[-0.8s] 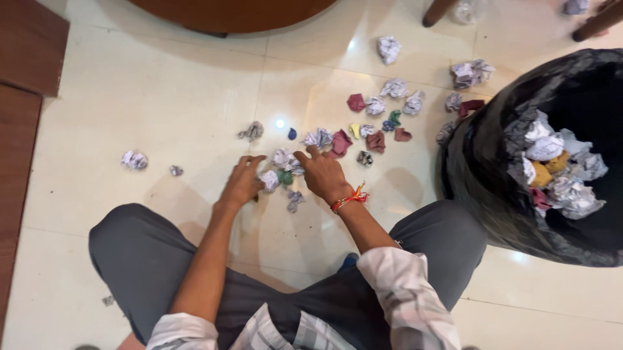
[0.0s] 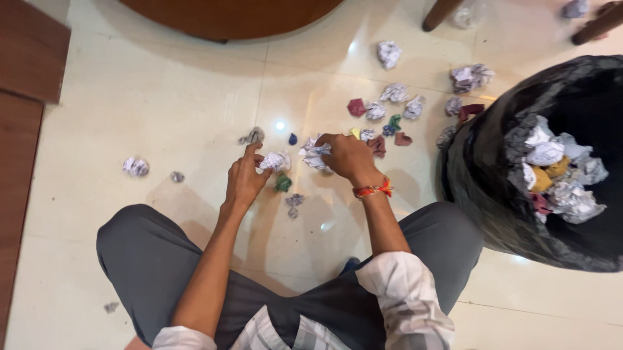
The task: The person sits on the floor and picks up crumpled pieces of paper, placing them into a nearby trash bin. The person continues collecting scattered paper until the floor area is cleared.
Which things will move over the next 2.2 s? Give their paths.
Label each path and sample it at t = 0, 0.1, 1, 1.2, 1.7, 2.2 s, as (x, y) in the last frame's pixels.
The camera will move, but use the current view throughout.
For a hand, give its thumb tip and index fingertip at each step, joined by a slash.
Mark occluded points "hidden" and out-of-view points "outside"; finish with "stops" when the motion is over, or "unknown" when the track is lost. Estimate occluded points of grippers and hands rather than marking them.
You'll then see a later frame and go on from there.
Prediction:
crumpled white paper ball: (272, 162) (279, 156) (577, 160) (571, 185) hidden hidden
crumpled white paper with blue markings: (314, 154) (327, 151) (587, 191) (589, 206) hidden hidden
left hand: (272, 170)/(260, 145) (281, 164)/(271, 143) (555, 170)/(581, 138) (543, 171)/(583, 137) (393, 141)/(407, 85) (288, 182)/(276, 145)
right hand: (326, 157)/(319, 145) (341, 155)/(334, 140) (588, 198)/(605, 181) (615, 201)/outside (482, 156)/(482, 143) (316, 188)/(305, 166)

